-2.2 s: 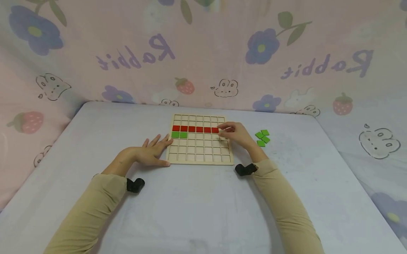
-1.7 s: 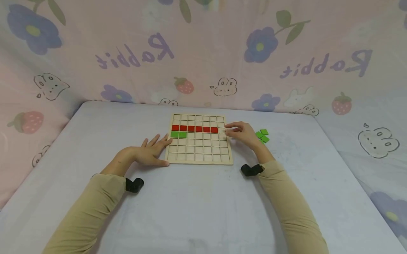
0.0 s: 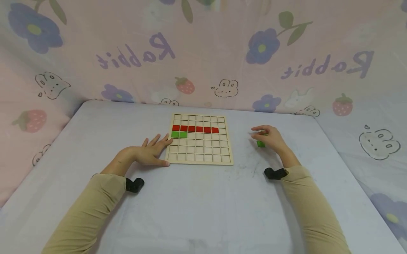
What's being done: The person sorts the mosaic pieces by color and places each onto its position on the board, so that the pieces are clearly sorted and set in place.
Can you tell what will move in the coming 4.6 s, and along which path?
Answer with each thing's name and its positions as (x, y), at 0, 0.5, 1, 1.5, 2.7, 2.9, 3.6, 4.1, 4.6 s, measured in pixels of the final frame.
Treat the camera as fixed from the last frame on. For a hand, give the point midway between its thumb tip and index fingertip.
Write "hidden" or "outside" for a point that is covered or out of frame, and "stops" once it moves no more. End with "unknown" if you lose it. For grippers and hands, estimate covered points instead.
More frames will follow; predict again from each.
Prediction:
green square mosaic tile: (262, 133) (262, 133) (259, 136) (257, 136) (244, 133) (241, 132) (233, 130) (224, 130) (217, 130)
right hand: (255, 133) (259, 135) (259, 136) (258, 136) (245, 132) (243, 132) (234, 130) (225, 130) (217, 130)

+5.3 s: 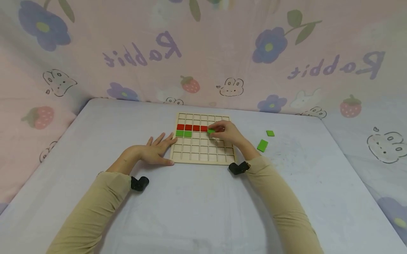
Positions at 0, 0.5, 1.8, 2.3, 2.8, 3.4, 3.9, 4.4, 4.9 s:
green square mosaic tile: (211, 131) (205, 131) (199, 135) stops
right hand: (211, 132) (205, 133) (201, 135) (198, 134) (198, 134) (200, 134) (207, 133) (215, 133) (222, 133)

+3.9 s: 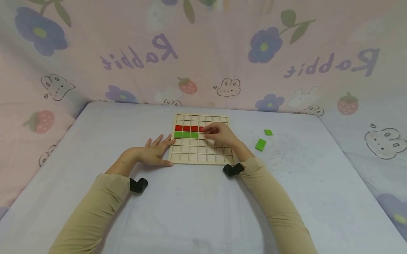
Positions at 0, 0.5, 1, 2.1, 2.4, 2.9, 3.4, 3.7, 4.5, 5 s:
right hand: (204, 133) (213, 133) (220, 133) (238, 134) (242, 134) (249, 135) (255, 137) (259, 139) (263, 143) (262, 142)

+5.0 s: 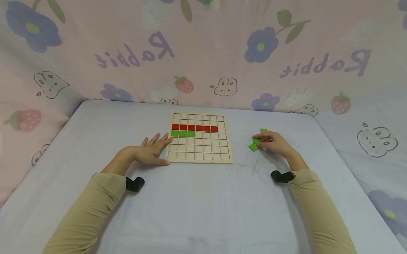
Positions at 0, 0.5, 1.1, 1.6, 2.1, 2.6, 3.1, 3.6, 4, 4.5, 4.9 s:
green square mosaic tile: (257, 141) (255, 140) (250, 135) (241, 133) (232, 132) (225, 132) (218, 133) (211, 133) (206, 134) (203, 135) (200, 134)
right hand: (258, 141) (257, 140) (251, 135) (242, 133) (234, 132) (226, 132) (219, 133) (211, 134) (207, 135) (203, 135) (202, 134)

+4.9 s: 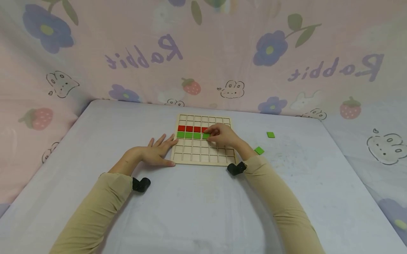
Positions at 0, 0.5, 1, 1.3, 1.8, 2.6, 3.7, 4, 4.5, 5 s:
right hand: (208, 136) (208, 136) (210, 135) (213, 134) (221, 133) (236, 134) (251, 139) (255, 142) (258, 147) (260, 151)

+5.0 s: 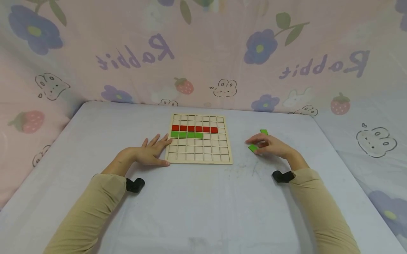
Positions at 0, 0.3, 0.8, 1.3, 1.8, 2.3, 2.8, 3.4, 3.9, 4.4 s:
green square mosaic tile: (253, 147) (252, 147) (251, 146) (248, 143) (246, 139) (237, 137) (230, 135) (223, 133) (216, 133) (210, 135)
right hand: (253, 148) (253, 149) (252, 147) (249, 144) (247, 140) (239, 137) (232, 135) (225, 134) (218, 134) (212, 135)

